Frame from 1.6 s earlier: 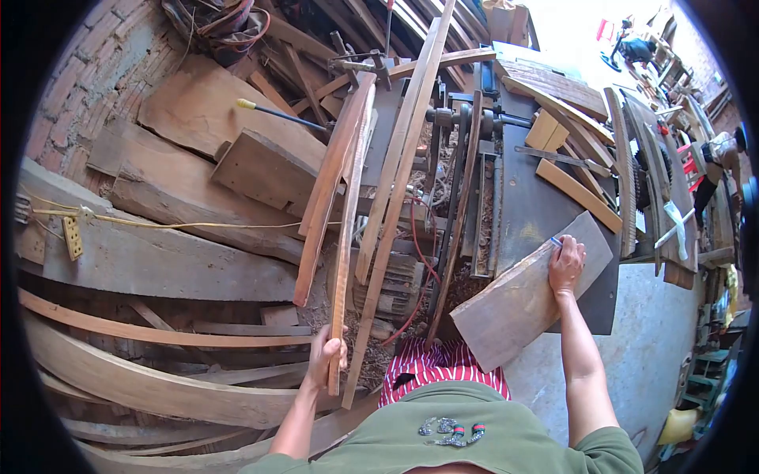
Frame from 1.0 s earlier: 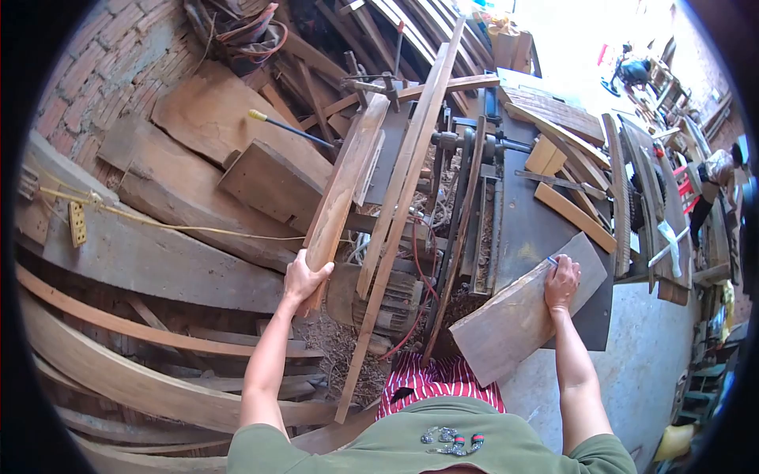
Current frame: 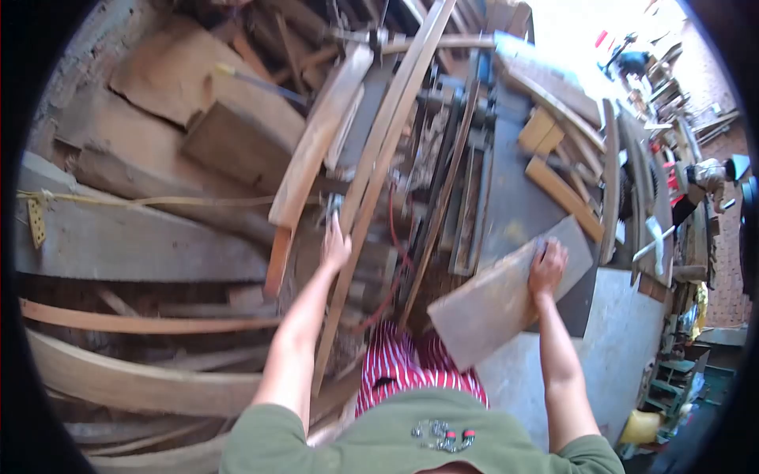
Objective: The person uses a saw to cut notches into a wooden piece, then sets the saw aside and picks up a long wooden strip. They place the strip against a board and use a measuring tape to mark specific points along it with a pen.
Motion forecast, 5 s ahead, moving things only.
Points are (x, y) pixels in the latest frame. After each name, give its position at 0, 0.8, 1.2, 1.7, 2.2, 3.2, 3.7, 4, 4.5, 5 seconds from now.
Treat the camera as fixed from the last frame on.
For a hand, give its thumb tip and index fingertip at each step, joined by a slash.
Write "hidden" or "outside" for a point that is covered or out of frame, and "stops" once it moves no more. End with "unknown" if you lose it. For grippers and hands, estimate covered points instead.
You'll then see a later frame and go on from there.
long narrow wooden strip: (382, 124) (413, 144) (505, 193) (550, 435) outside (550, 276) (559, 226) (572, 239) (570, 240) (584, 238)
wide flat wooden board: (508, 294) (508, 291) (514, 290) (517, 284) (517, 284) (517, 284) (517, 284) (521, 290) (514, 289) (528, 295)
blue pen: (546, 245) (540, 245) (542, 244) (666, 412) (545, 469) (587, 317) (588, 260) (568, 268) (574, 269) (589, 218)
left hand: (350, 236)/(333, 209) (367, 316)/(374, 304) (446, 395)/(444, 375) (497, 402)/(490, 404) outside (551, 347)/(540, 324) (525, 295)/(529, 283) (523, 339)/(518, 330) (469, 359)/(458, 359) (505, 380)/(496, 377)
right hand: (541, 248)/(547, 241) (542, 250)/(546, 246) (540, 242)/(539, 238) (662, 464)/(627, 462) (544, 464)/(535, 473) (610, 169)/(605, 155) (585, 274)/(583, 243) (562, 279)/(563, 246) (568, 279)/(567, 254) (583, 221)/(580, 213)

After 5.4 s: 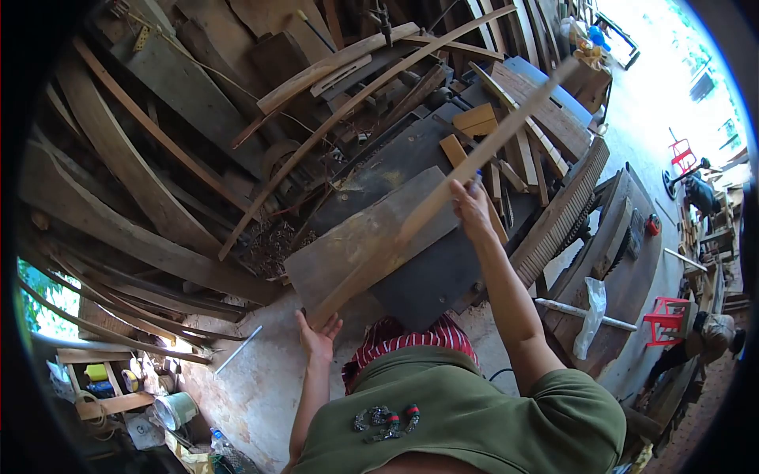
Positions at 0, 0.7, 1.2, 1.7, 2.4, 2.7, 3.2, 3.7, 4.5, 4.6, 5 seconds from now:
long narrow wooden strip: (445, 193) (420, 199) (440, 196) (440, 193) (443, 190) (437, 194) (441, 191) (450, 186) (433, 170) stops
blue pen: (477, 180) (450, 184) (483, 171) (490, 191) (521, 184) (529, 200) (527, 211) (536, 194) (590, 220) (597, 223) (574, 206)
short orange wooden slat: (465, 172) (465, 172) (465, 172) (466, 181) (472, 191) stops
short brown wooden slat: hidden hidden hidden (507, 174) (493, 172) (490, 170) (490, 182) stops
short pale thick wooden slat: hidden (523, 146) (523, 146) (523, 146) (523, 146) (523, 146) (523, 146) (523, 146) (557, 173) (574, 179) (577, 170)
left hand: (296, 310)/(313, 305) (301, 329)/(311, 329) (327, 295)/(334, 295) (316, 279)/(323, 284) (309, 277)/(319, 283) (307, 277)/(316, 282) (309, 282)/(306, 280) (336, 294)/(319, 277) (341, 285)/(325, 270) (342, 287)/(325, 271) (364, 261)/(350, 244)
right hand: (452, 181)/(455, 188) (427, 188)/(432, 194) (460, 171)/(462, 178) (480, 190)/(485, 188) (504, 186)/(499, 193) (518, 207)/(514, 215) (520, 214)/(521, 209) (526, 196)/(538, 189) (582, 214)/(576, 219) (586, 224)/(581, 228) (566, 198)/(579, 205)

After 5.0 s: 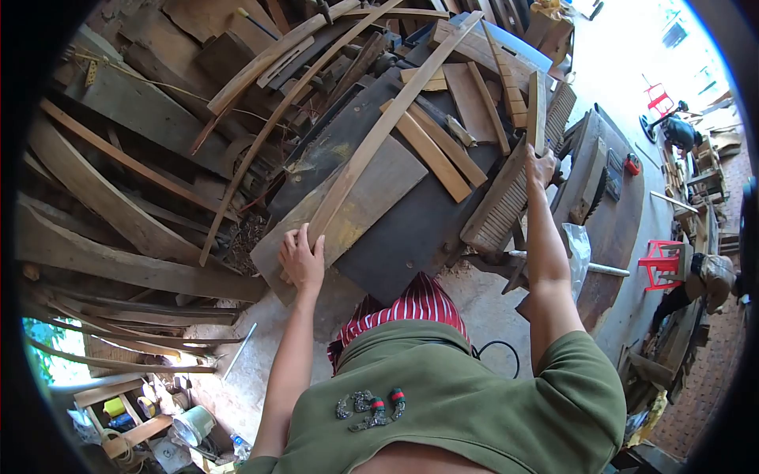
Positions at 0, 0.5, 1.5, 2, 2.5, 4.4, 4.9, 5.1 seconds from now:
long narrow wooden strip: (379, 132) (384, 157) (382, 153) (367, 174) stops
blue pen: (536, 149) (507, 136) (442, 203) (427, 219) (501, 230) hidden (399, 188) (324, 212)
measuring tape strip: hidden hidden hidden hidden hidden (433, 202) (317, 224) (308, 219)
short light tan wooden slat: (490, 108) (489, 101) (383, 214) (384, 231) (398, 231) (380, 251) stops
left hand: (323, 238)/(306, 223) (316, 268)/(301, 252) (301, 256)/(287, 240) (349, 274)/(340, 250) (356, 274)/(349, 254) (340, 289)/(308, 255) (286, 287)/(286, 291) (282, 284)/(282, 285)
right hand: (529, 143)/(546, 149) (497, 138)/(511, 131) (448, 205)/(440, 193) (436, 222)/(430, 210) (495, 245)/(502, 223) (538, 132)/(531, 122) (380, 175)/(377, 176) (327, 222)/(318, 209)

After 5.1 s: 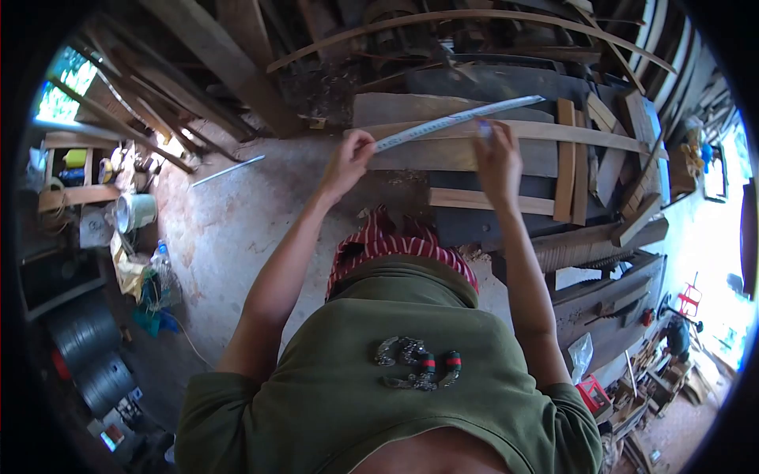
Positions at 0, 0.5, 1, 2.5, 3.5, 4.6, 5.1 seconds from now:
blue pen: (484, 129) (445, 127) (409, 126) (417, 131) stops
left hand: (376, 147)/(372, 148) (351, 143)/(351, 138) (334, 143)/(337, 139) (335, 142)/(342, 141) (392, 163)/(385, 133) (385, 167)/(375, 136) (384, 170)/(375, 139)
right hand: (478, 138)/(480, 122) (429, 137)/(417, 125) (417, 133)/(413, 121) (420, 137)/(416, 123) (423, 133)/(413, 120) (422, 137)/(415, 123) (425, 142)/(414, 126)

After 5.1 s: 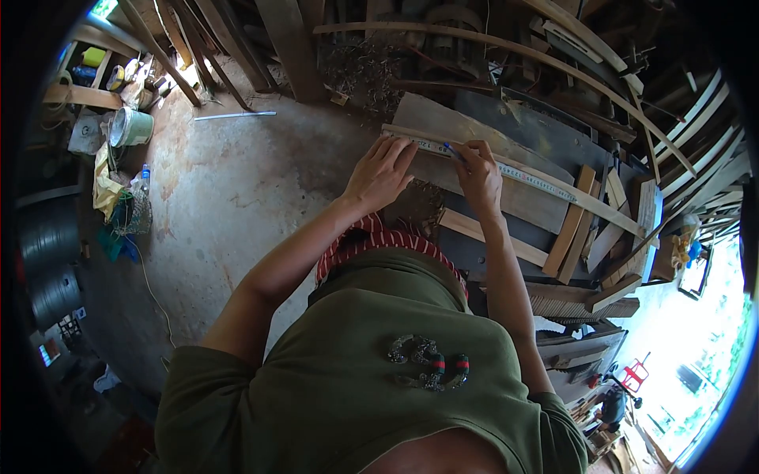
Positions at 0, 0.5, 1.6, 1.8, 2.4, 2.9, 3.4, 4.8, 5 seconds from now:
blue pen: (453, 152) (453, 153) (454, 153) (454, 154) (454, 154) (487, 152) (525, 150) (481, 154) (481, 152)
measuring tape strip: (496, 167) (496, 167) (496, 169) (495, 168) (494, 167) (481, 161) (477, 160) (499, 168) (499, 167)
left hand: (410, 177)/(413, 144) (409, 179)/(414, 144) (411, 180)/(413, 144) (411, 181)/(413, 145) (410, 175)/(412, 145) (408, 177)/(415, 146) (407, 176)/(415, 147) (412, 174)/(430, 144) (412, 172)/(429, 143)
right hand: (458, 164)/(454, 145) (458, 164)/(455, 146) (459, 164)/(454, 147) (458, 164)/(453, 147) (458, 164)/(453, 147) (502, 136)/(493, 170) (526, 131)/(499, 146) (454, 139)/(456, 143) (454, 138)/(456, 142)

